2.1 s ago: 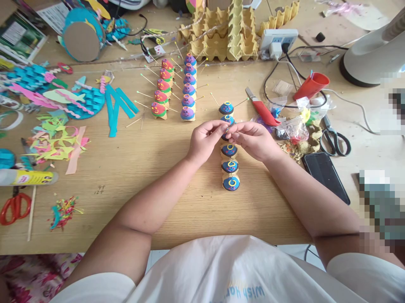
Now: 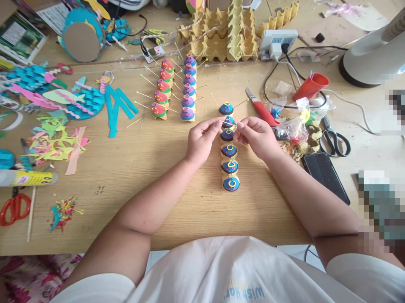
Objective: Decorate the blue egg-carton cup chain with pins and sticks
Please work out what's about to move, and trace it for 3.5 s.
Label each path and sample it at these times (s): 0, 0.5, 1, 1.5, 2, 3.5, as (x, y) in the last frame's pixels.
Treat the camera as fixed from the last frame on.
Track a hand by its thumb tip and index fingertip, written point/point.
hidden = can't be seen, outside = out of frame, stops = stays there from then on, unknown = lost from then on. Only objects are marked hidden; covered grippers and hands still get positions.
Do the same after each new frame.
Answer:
thin wooden stick: (225, 122) (223, 123) (226, 123) (225, 121) (224, 124) (211, 119)
left hand: (221, 120)/(224, 118) (213, 113)/(223, 123) (224, 123)/(222, 120) (223, 120)/(222, 118) (221, 120)/(221, 124) (213, 114)/(209, 118)
right hand: (237, 121)/(240, 131) (238, 121)/(240, 132) (239, 121)/(240, 132) (239, 120)/(240, 131) (236, 123)/(238, 134) (241, 113)/(246, 124)

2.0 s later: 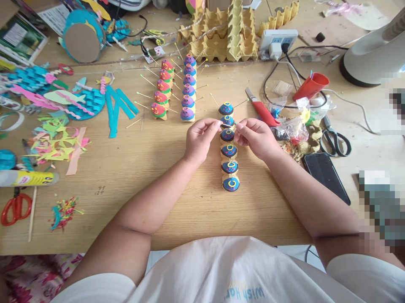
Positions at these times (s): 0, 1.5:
thin wooden stick: (223, 125) (211, 119)
left hand: (220, 120)/(220, 124) (213, 114)/(208, 119)
right hand: (236, 123)/(238, 134) (241, 114)/(246, 124)

